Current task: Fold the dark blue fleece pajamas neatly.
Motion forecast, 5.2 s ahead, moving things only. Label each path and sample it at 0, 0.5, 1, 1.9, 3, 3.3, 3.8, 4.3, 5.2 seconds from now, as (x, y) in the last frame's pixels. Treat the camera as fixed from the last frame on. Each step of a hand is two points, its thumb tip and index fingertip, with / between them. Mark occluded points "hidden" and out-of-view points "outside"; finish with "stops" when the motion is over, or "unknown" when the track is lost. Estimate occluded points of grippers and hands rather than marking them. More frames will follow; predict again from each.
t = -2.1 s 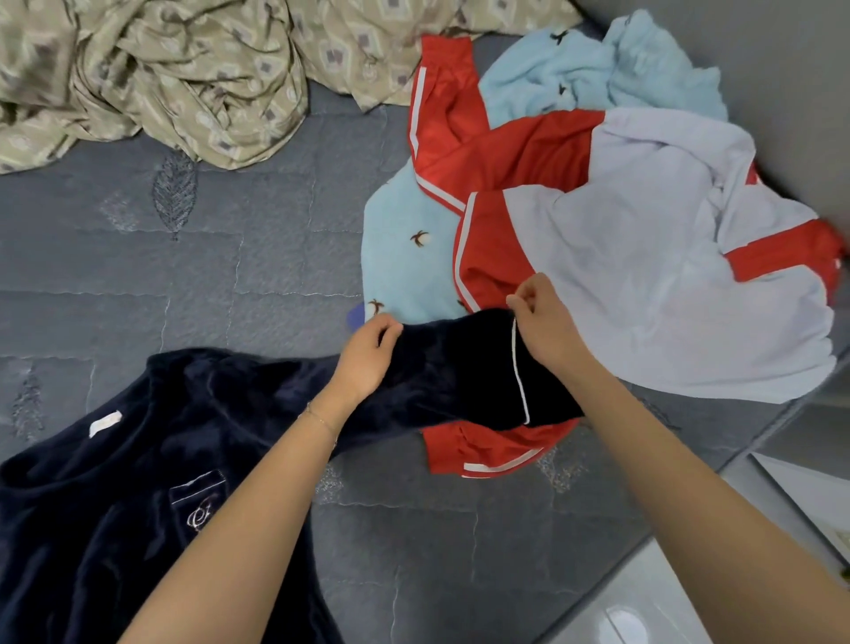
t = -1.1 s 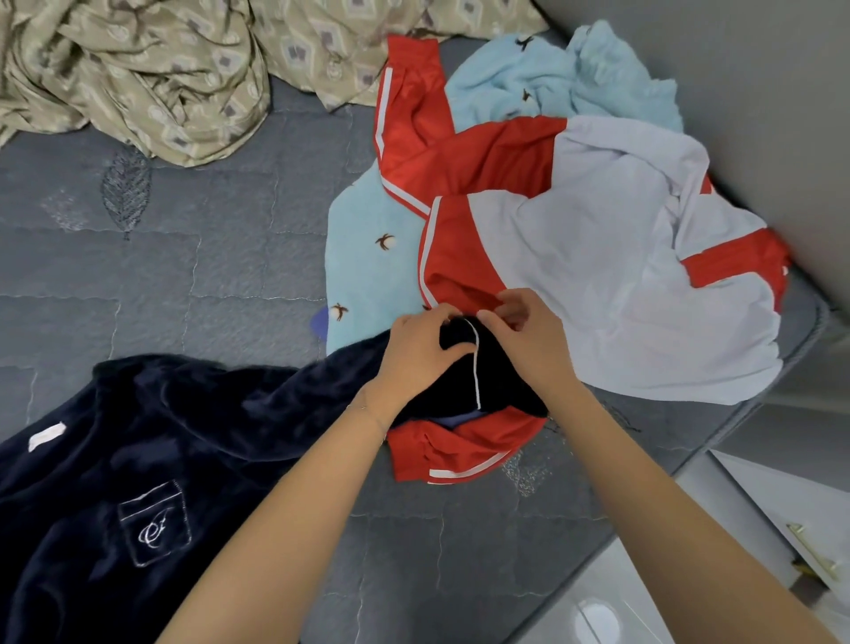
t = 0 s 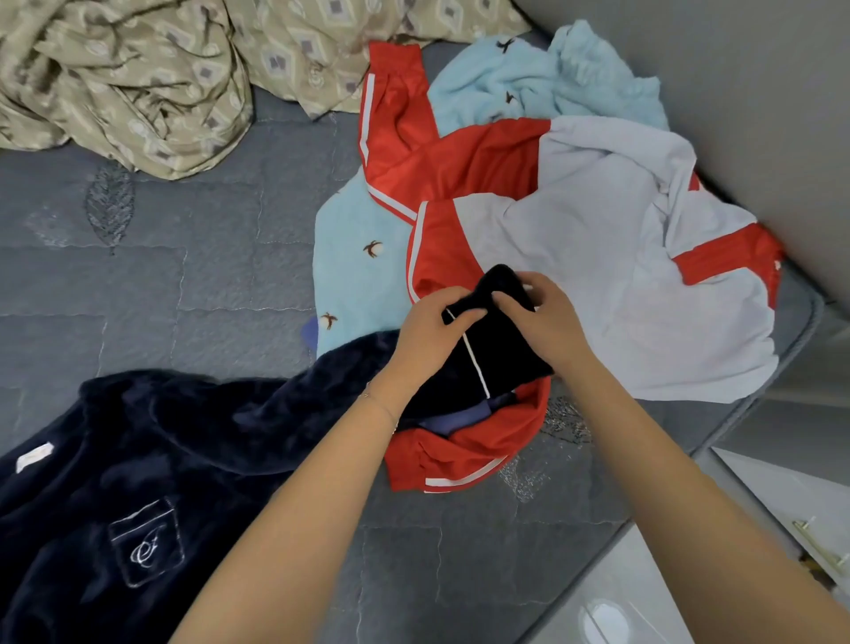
dark blue fleece pajama top: (113, 558) (90, 631) (90, 631) outside outside outside outside outside outside
left hand: (480, 309)/(483, 306) (302, 378)/(280, 340) (51, 558)/(3, 524) outside outside outside outside outside outside
right hand: (497, 294)/(502, 283) (356, 353)/(365, 305) (106, 522)/(99, 454) outside outside outside outside outside outside

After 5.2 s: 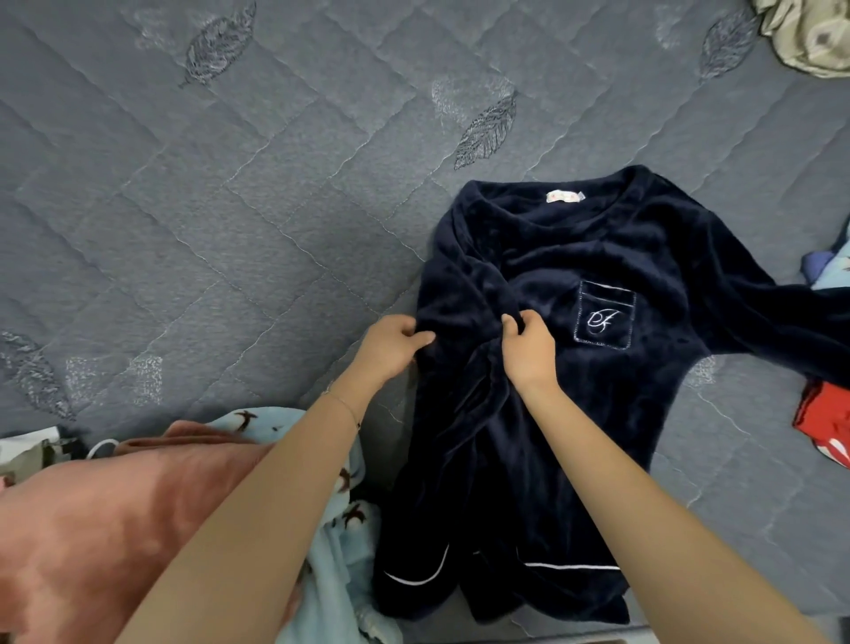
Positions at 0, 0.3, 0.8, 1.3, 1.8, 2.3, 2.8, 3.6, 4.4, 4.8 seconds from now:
dark blue fleece pajama top: (545, 378) (540, 375) (541, 373) (543, 372) (537, 369) (528, 375) (523, 366) (523, 356) (514, 352) (532, 357)
left hand: (429, 333)/(422, 346) (408, 309)/(402, 325) (419, 321)/(423, 329) (441, 313)/(447, 315) (439, 302)/(438, 303) (401, 350)/(412, 338) (334, 312)/(334, 303) (193, 312)/(174, 302) (130, 308)/(116, 261) (231, 299)/(216, 237)
right hand: (509, 312)/(503, 324) (484, 303)/(498, 288) (427, 326)/(425, 323) (476, 326)/(477, 327) (460, 290)/(439, 240) (444, 261)/(444, 264) (331, 274)/(352, 277) (250, 251)/(257, 256) (219, 282)/(232, 243) (275, 302)/(296, 246)

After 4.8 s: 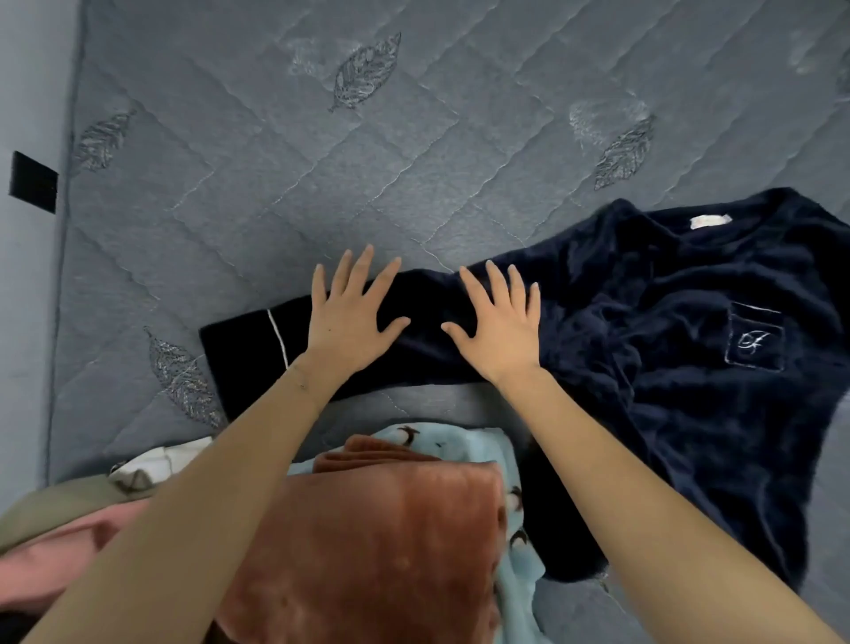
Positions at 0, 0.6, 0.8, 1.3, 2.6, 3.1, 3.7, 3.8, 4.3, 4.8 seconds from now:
dark blue fleece pajama top: (684, 372) (684, 372) (684, 372) (684, 372) (697, 402) (717, 423) (707, 415) stops
left hand: (406, 315)/(394, 255) (706, 383)/(683, 314) (766, 449)/(742, 383) (730, 569)/(716, 503) (694, 605)/(672, 575) (663, 623)/outside outside/(607, 620) (663, 641)/(617, 597) (765, 592)/(745, 529) outside
right hand: (446, 319)/(467, 265) (734, 390)/(769, 335) (785, 451)/(817, 391) (759, 556)/(810, 499) outside outside outside outside outside outside

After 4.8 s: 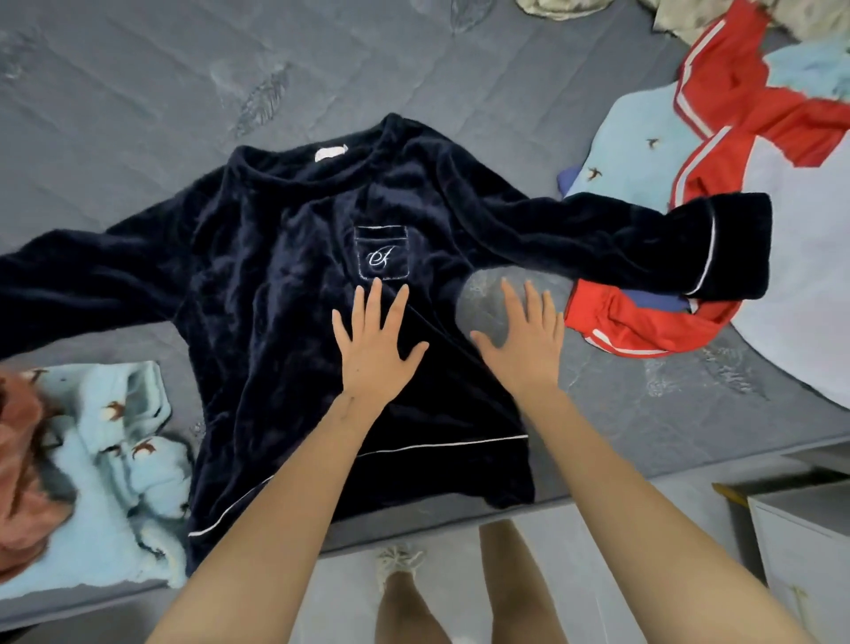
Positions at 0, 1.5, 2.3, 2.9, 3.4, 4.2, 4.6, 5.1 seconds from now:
dark blue fleece pajama top: (332, 312) (364, 268) (345, 297) (353, 325) (351, 330) (374, 318) stops
left hand: (425, 340)/(399, 285) (577, 169)/(575, 150) (486, 241)/(466, 184) (220, 217)/(215, 213) (217, 230)/(196, 225) (60, 246)/(23, 209) outside outside
right hand: (477, 329)/(510, 277) (685, 221)/(706, 210) (493, 179)/(486, 179) (312, 255)/(320, 212) (268, 252)/(277, 214) (104, 263)/(115, 205) (1, 275)/(17, 213) outside

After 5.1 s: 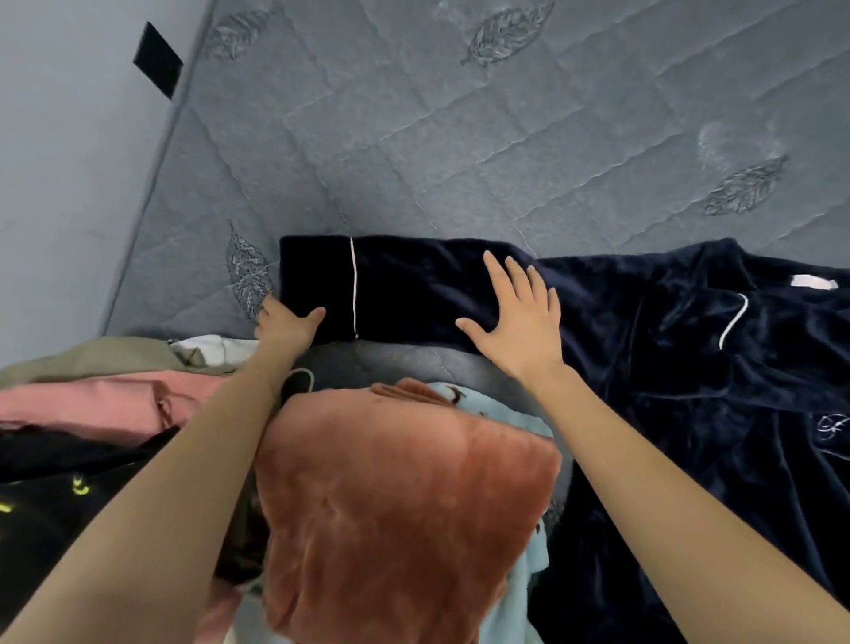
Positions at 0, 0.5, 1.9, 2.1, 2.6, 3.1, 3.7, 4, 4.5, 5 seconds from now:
dark blue fleece pajama top: (730, 451) (731, 453) (701, 458) (692, 462) (725, 461) (725, 461) (725, 461) (725, 461) (725, 461) (737, 473)
left hand: (322, 310)/(266, 300) (333, 292)/(317, 287) outside (834, 426)/(838, 378) (793, 492)/(793, 435) outside/(672, 585) outside/(642, 643) outside outside/(604, 635) outside
right hand: (461, 316)/(493, 250) (447, 312)/(480, 246) outside outside (822, 493)/outside outside/(790, 608) outside outside outside outside

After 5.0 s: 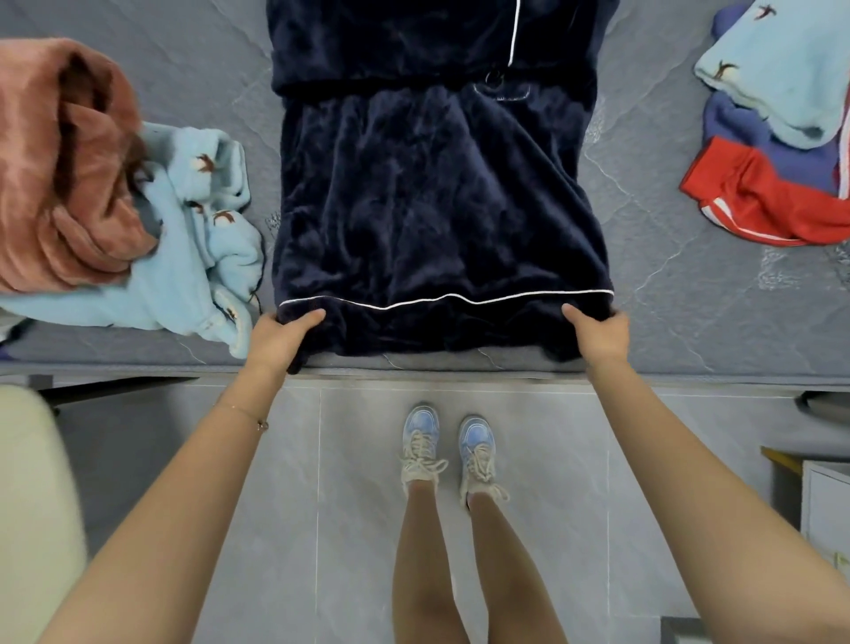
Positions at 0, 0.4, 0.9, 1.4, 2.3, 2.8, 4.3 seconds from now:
dark blue fleece pajama top: (438, 153) (439, 130) (434, 39) outside (434, 8) (435, 5) outside
left hand: (323, 310)/(311, 312) (369, 271)/(353, 233) outside outside outside outside outside
right hand: (561, 304)/(595, 309) (517, 247)/(523, 238) outside/(512, 4) outside outside outside outside

